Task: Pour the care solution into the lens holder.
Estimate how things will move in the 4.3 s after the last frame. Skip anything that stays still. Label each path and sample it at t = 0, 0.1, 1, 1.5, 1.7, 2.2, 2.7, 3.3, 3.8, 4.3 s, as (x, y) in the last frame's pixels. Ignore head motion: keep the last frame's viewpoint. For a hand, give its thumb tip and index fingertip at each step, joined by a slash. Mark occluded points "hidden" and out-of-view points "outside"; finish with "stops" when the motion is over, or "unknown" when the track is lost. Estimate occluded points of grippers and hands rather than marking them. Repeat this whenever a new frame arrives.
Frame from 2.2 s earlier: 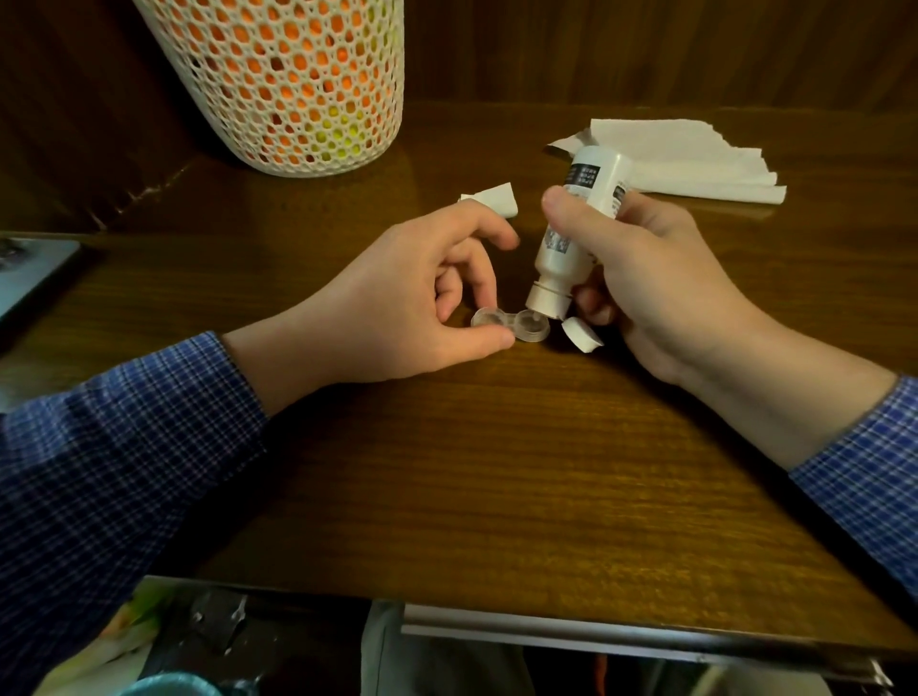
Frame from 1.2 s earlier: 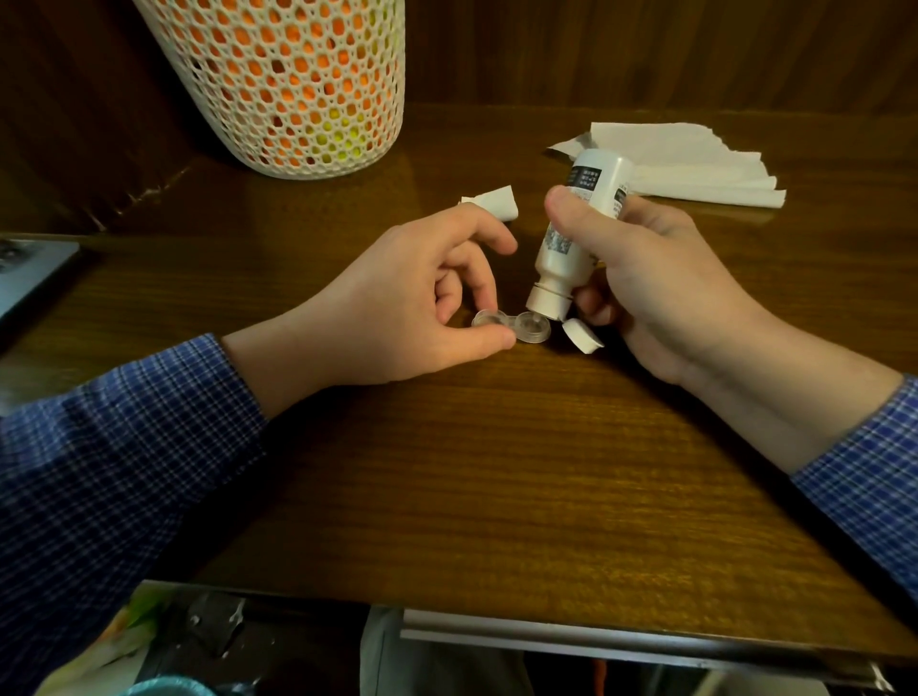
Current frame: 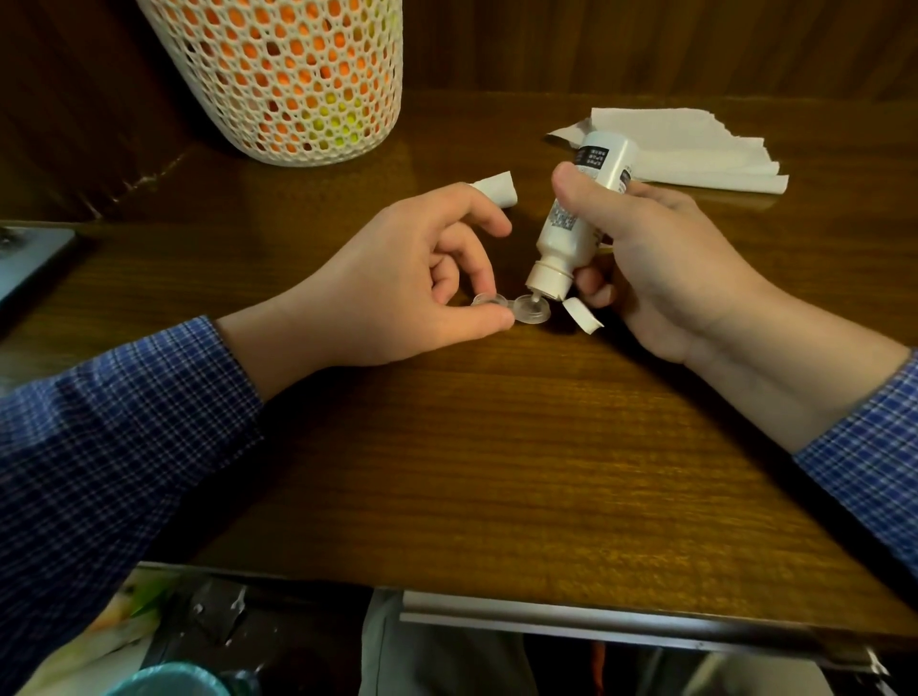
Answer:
white care solution bottle: (581, 212) (582, 214) (582, 213) (580, 213) (583, 211) (581, 213) (580, 213) (580, 214) (594, 206) (562, 209)
left hand: (514, 317)/(515, 232) (514, 317)/(515, 232) (513, 317)/(514, 233) (516, 318)/(514, 234) (514, 319)/(516, 233) (515, 319)/(516, 236) (515, 322)/(516, 237) (514, 320)/(515, 237) (503, 342)/(523, 230) (510, 335)/(516, 228)
right hand: (554, 164)/(555, 193) (552, 164)/(553, 192) (551, 162)/(555, 194) (546, 168)/(550, 201) (549, 161)/(552, 199) (550, 166)/(554, 196) (546, 167)/(551, 196) (550, 164)/(551, 196) (571, 147)/(575, 198) (533, 160)/(526, 202)

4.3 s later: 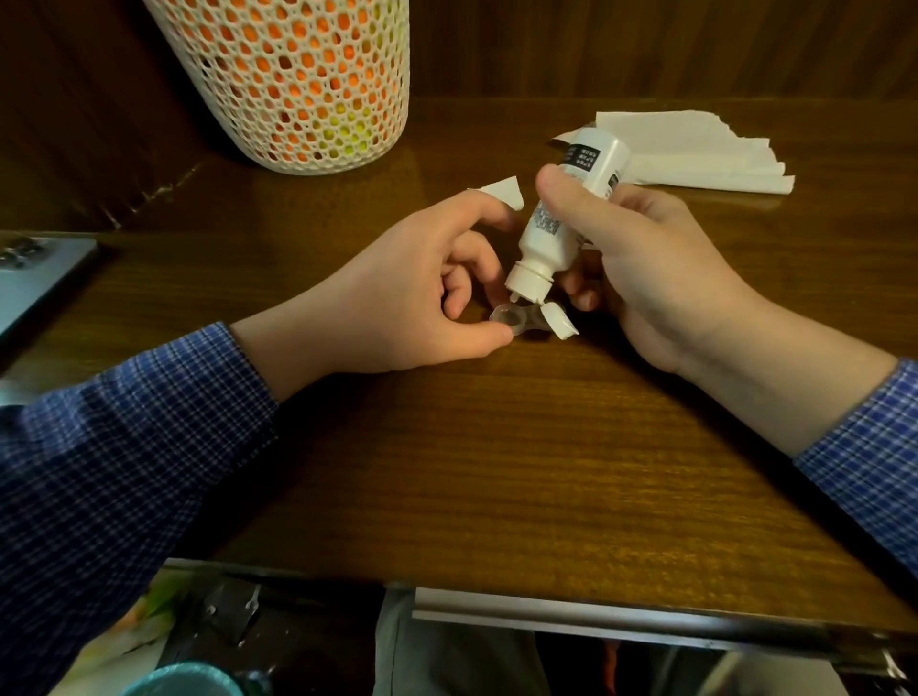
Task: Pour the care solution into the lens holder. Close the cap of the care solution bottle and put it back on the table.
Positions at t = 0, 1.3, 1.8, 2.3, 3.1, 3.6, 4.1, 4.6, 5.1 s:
white care solution bottle: (568, 214) (567, 216) (567, 218) (568, 218) (567, 219) (567, 219) (578, 212) (570, 218) (631, 144)
right hand: (539, 166)/(533, 207) (538, 173)/(532, 210) (535, 174)/(533, 207) (537, 176)/(533, 216) (535, 176)/(533, 213) (538, 177)/(534, 212) (551, 159)/(544, 215) (541, 170)/(540, 219) (644, 95)/(608, 134)

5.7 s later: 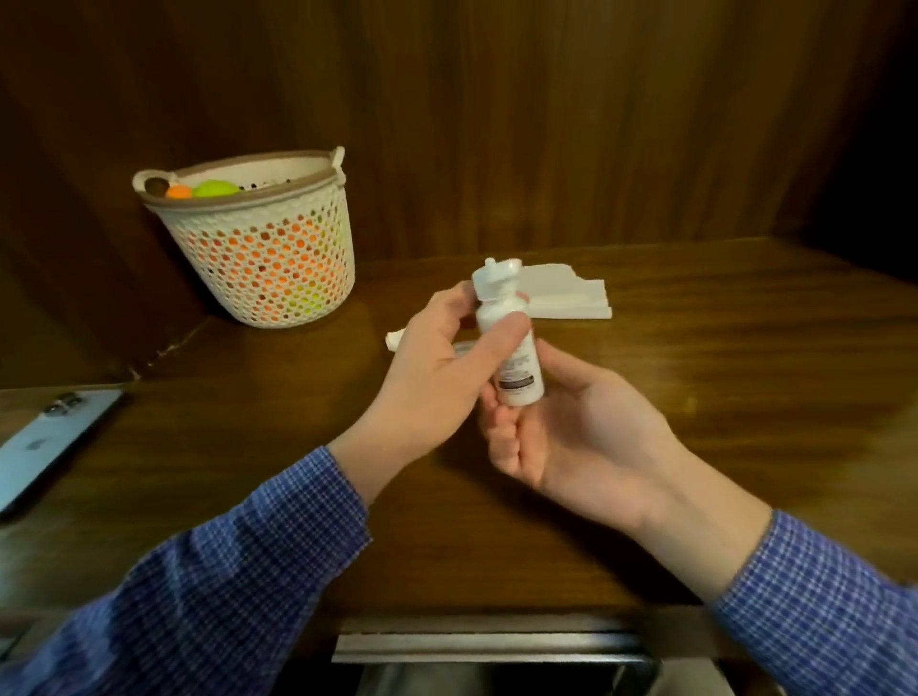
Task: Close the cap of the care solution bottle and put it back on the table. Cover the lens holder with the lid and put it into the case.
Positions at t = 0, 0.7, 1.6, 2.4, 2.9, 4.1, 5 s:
white care solution bottle: (508, 336) (406, 334) (772, 309) (858, 325) (867, 323) hidden hidden
pink round lid: hidden (567, 416) (567, 416) (567, 416) (567, 416) (406, 399) (424, 409)
left hand: (516, 317)/(513, 292) (437, 295)/(438, 300) (764, 335)/(749, 262) (812, 373)/(794, 324) (567, 284)/(568, 271) (412, 450)/(400, 354) (419, 437)/(406, 357)
right hand: (525, 338)/(461, 348) (473, 282)/(482, 318) (721, 282)/(707, 312) (823, 337)/(844, 321) (622, 406)/(621, 374) (398, 409)/(402, 398) (422, 417)/(423, 408)

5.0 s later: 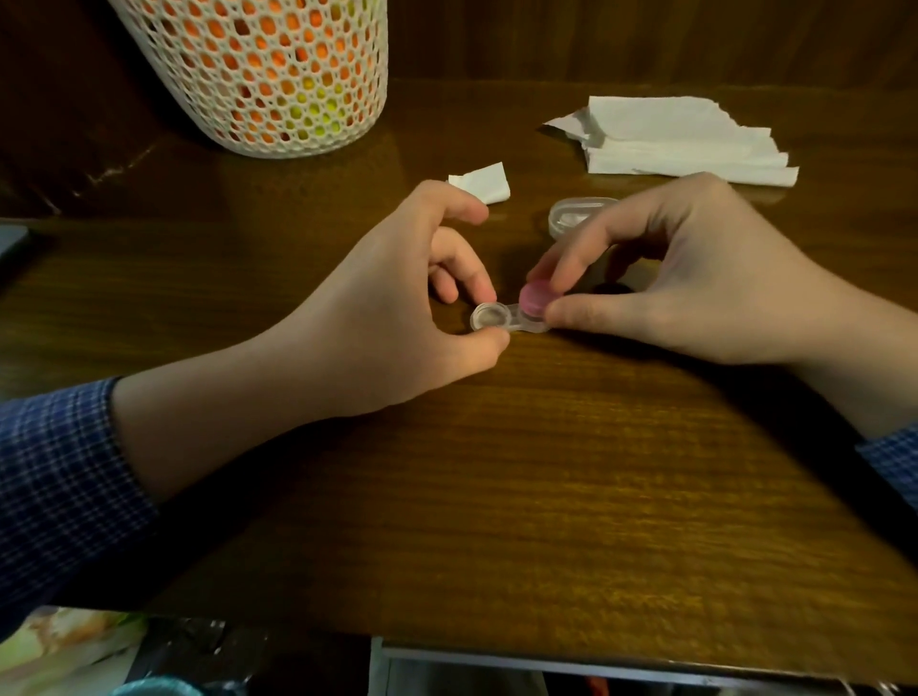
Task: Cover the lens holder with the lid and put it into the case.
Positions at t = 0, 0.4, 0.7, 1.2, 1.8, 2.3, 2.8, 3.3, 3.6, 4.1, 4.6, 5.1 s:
pink round lid: (539, 299) (535, 308) (536, 307) (535, 309) (536, 310) (528, 312) (529, 312) (531, 314) (534, 316) (531, 316) stops
left hand: (518, 344)/(496, 209) (516, 339)/(498, 212) (519, 337)/(501, 212) (519, 333)/(498, 215) (520, 335)/(496, 216) (520, 333)/(494, 216) (521, 336)/(497, 221) (520, 334)/(496, 219) (520, 333)/(496, 221) (520, 335)/(497, 225) (524, 334)/(497, 234) (520, 335)/(497, 247)
right hand: (547, 313)/(538, 297) (543, 317)/(525, 301) (539, 324)/(520, 307) (524, 332)/(517, 315) (530, 334)/(527, 326) (529, 336)/(530, 329) (527, 338)/(532, 330) (539, 335)/(529, 326) (536, 338)/(533, 331) (531, 336)/(535, 331) (536, 338)/(537, 332) (523, 335)/(530, 338)

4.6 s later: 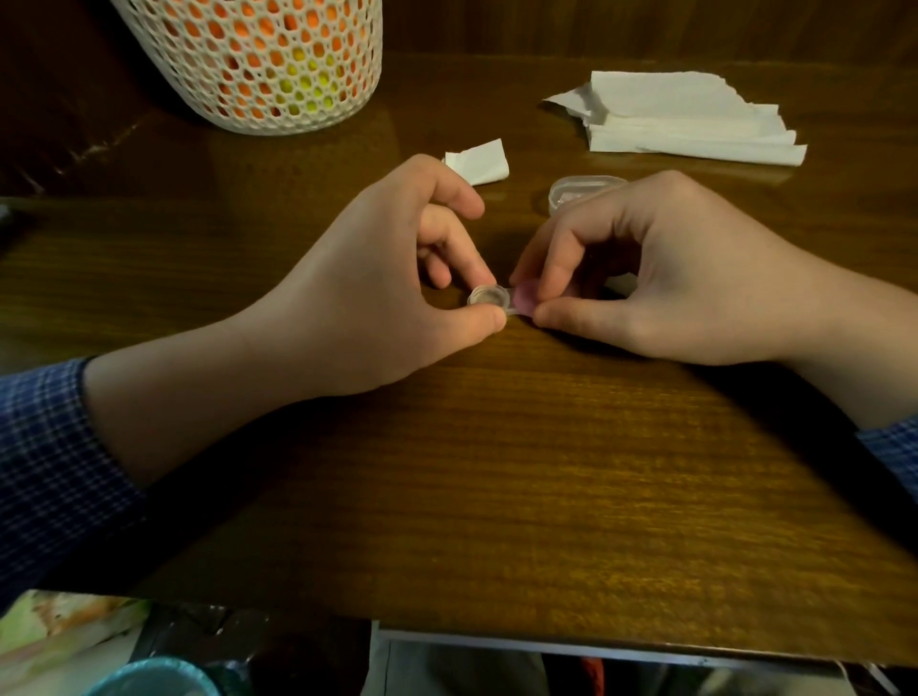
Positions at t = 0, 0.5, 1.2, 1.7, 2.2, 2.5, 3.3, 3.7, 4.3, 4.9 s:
clear twin-well lens holder: (512, 300) (511, 300) (515, 292) (512, 289) (532, 280) (535, 274) (542, 279) stops
pink round lid: (528, 297) (526, 294) (533, 278) (509, 268) (513, 266) (514, 265) (520, 272) stops
pink round lid: hidden hidden hidden hidden (710, 306) (702, 304) (578, 250) (570, 265) stops
left hand: (522, 315)/(496, 212) (518, 316)/(495, 225) (454, 304)/(486, 206) (492, 303)/(482, 239) (534, 293)/(528, 204) (545, 283)/(535, 207) (527, 293)/(539, 272) stops
right hand: (535, 319)/(536, 313) (522, 316)/(529, 319) (537, 299)/(546, 294) (569, 265)/(534, 263) (784, 222)/(782, 204) (682, 323)/(661, 271) (582, 274)/(583, 262) (563, 286)/(554, 261) (558, 288)/(551, 267) (562, 290)/(558, 277)

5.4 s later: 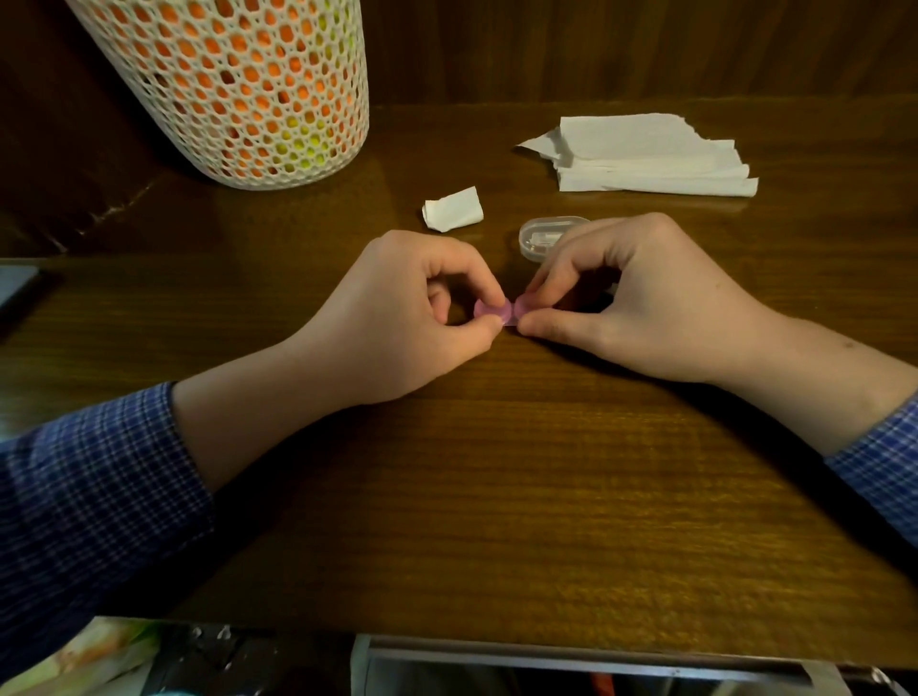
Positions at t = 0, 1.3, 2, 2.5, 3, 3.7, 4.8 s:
clear twin-well lens holder: (514, 316) (512, 316) (509, 320) (511, 324) (511, 327) (557, 341) (562, 350)
pink round lid: (493, 310) (499, 312) (499, 316) (501, 320) (500, 319) (536, 334) (541, 340)
pink round lid: (528, 307) (522, 311) (520, 315) (532, 319) (523, 326) (579, 338) (584, 350)
clear oval plastic case: (555, 237) (555, 237) (555, 237) (555, 237) (555, 237) (561, 236) (541, 259)
left hand: (502, 324)/(510, 310) (497, 321)/(512, 306) (500, 323)/(514, 303) (500, 329)/(513, 309) (502, 330)/(515, 314) (543, 348)/(559, 327) (539, 292)/(529, 240)
right hand: (518, 323)/(522, 317) (513, 327)/(513, 324) (505, 329)/(506, 325) (517, 341)/(515, 335) (522, 346)/(513, 339) (570, 263)/(571, 225) (538, 282)/(534, 271)

